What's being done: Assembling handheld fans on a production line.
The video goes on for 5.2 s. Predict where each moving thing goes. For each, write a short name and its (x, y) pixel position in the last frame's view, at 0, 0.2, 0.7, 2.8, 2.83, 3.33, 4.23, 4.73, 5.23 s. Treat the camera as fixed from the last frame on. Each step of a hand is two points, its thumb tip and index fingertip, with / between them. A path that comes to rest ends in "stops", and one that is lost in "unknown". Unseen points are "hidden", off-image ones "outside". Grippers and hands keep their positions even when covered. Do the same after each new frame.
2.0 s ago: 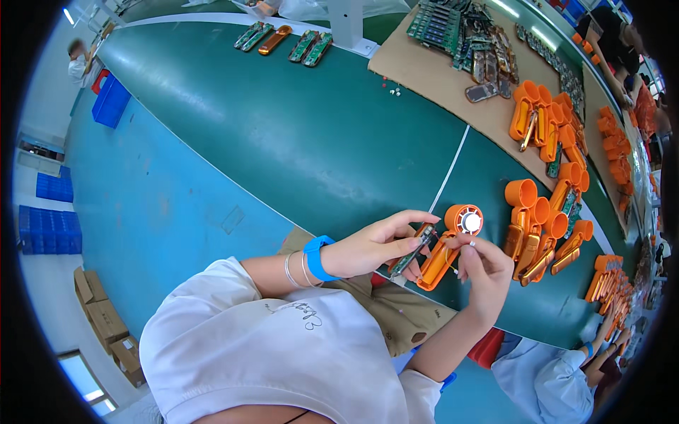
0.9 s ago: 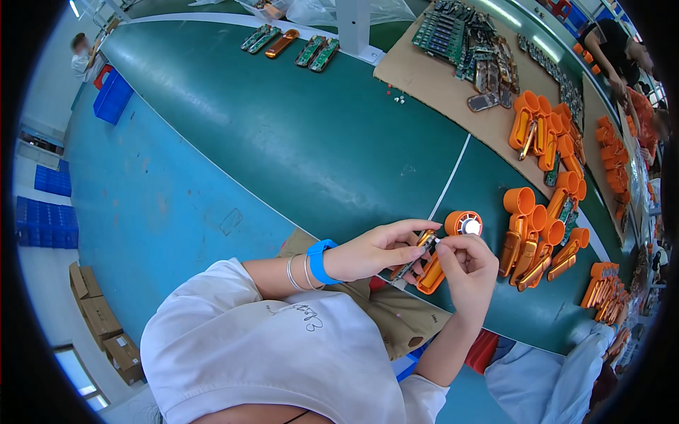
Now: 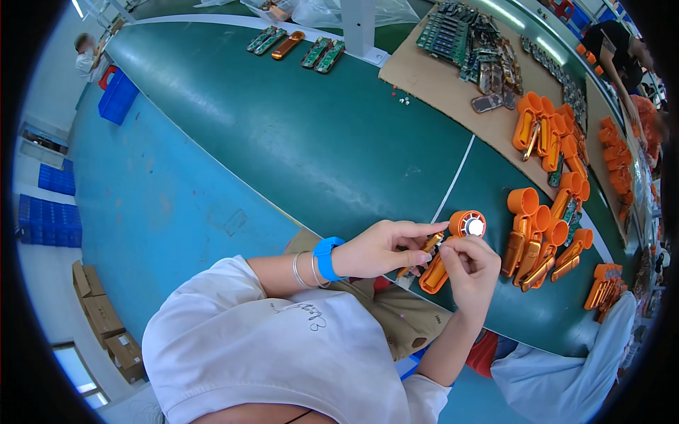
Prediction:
gold handle cover with circuit board: (420, 254) (421, 256) (420, 249) (416, 248) (416, 248) (414, 247) (415, 239) (411, 237) (416, 252)
left hand: (424, 259)/(446, 225) (423, 261)/(446, 225) (425, 252)/(443, 217) (420, 249)/(437, 218) (420, 249)/(438, 219) (416, 242)/(435, 236) (417, 242)/(430, 240) (409, 240)/(421, 213) (423, 243)/(437, 224)
right hand: (444, 251)/(445, 247) (443, 251)/(445, 247) (458, 269)/(481, 237) (465, 250)/(454, 246) (465, 250)/(454, 246) (437, 253)/(443, 244) (457, 249)/(466, 241) (465, 242)/(470, 241) (449, 249)/(455, 245)

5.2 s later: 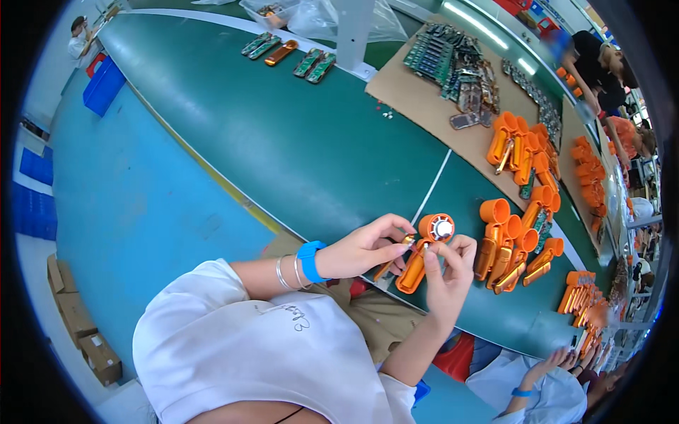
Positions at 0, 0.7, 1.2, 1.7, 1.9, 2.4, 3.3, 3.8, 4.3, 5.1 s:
gold handle cover with circuit board: (395, 255) (400, 245) (400, 242) (397, 239) (399, 238) (392, 253) (394, 257) (394, 260) (392, 261) (415, 257)
left hand: (402, 247)/(414, 231) (403, 246)/(409, 242) (403, 240)/(408, 238) (399, 242)/(410, 238) (401, 240)/(413, 235) (403, 254)/(418, 229) (402, 259)/(421, 233) (398, 267)/(421, 238) (397, 269)/(421, 242) (414, 250)/(418, 230)
right hand: (426, 253)/(431, 250) (415, 253)/(420, 249) (413, 251)/(420, 245) (408, 252)/(414, 243) (409, 250)/(414, 243) (424, 252)/(427, 249) (418, 254)/(422, 252) (418, 257)/(423, 253) (415, 256)/(418, 254) (404, 272)/(428, 262)

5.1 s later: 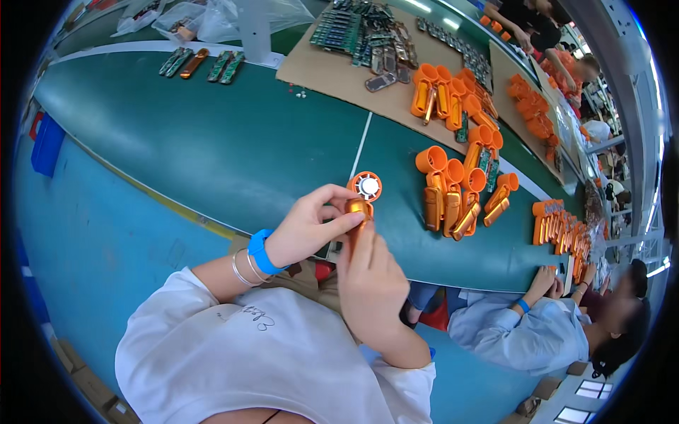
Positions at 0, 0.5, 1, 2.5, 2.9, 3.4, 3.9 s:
orange fan body with silver motor hub: (361, 207) (366, 214) (366, 214) (363, 212) (363, 214) (347, 226) (349, 236)
gold handle cover with circuit board: (358, 224) (394, 226) (389, 231) (365, 231) (366, 236) (359, 259) (361, 267)
left hand: (354, 217)/(354, 198) (354, 234)/(359, 209) (344, 244)/(360, 227) (345, 230)/(366, 212) (353, 221)/(345, 182) (343, 251)/(351, 183) (344, 264)/(350, 196)
right hand: (351, 241)/(370, 225) (402, 232)/(397, 228) (385, 245)/(397, 227) (354, 246)/(370, 229) (356, 248)/(372, 233) (354, 282)/(394, 248) (364, 281)/(388, 256)

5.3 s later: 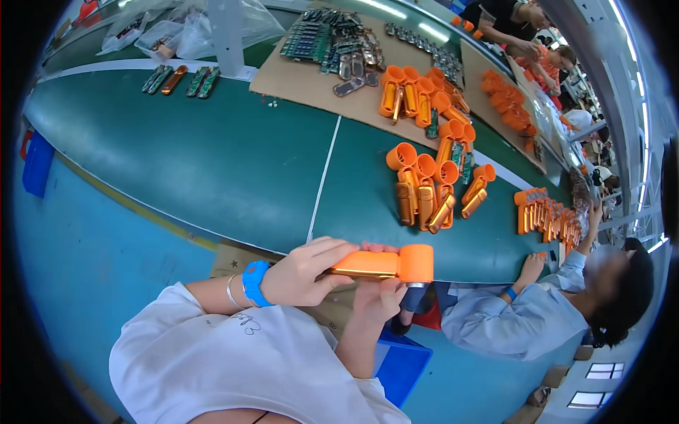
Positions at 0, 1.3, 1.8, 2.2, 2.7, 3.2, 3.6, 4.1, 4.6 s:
orange fan body with silver motor hub: (386, 263) (367, 273) (371, 252) (440, 244) (516, 220) (515, 211) stops
gold handle cover with circuit board: (363, 273) (345, 283) (358, 268) (436, 264) (517, 230) (518, 219) stops
orange fan shell with loose gold cover: (477, 191) (477, 191) (477, 191) (477, 191) (477, 191) (477, 191) (477, 191) (482, 192) (510, 255)
left hand: (347, 280)/(358, 248) (340, 294)/(350, 262) (353, 285)/(357, 251) (352, 275)/(363, 237) (306, 239)/(320, 233) (302, 239)/(315, 234) (304, 238)/(312, 209) stops
right hand: (393, 285)/(395, 248) (355, 291)/(372, 252) (345, 267)/(374, 245) (416, 262)/(438, 255) (511, 230)/(521, 227) (515, 219)/(527, 215) (491, 216)/(492, 213) (472, 200)/(482, 206) (505, 270)/(513, 260)

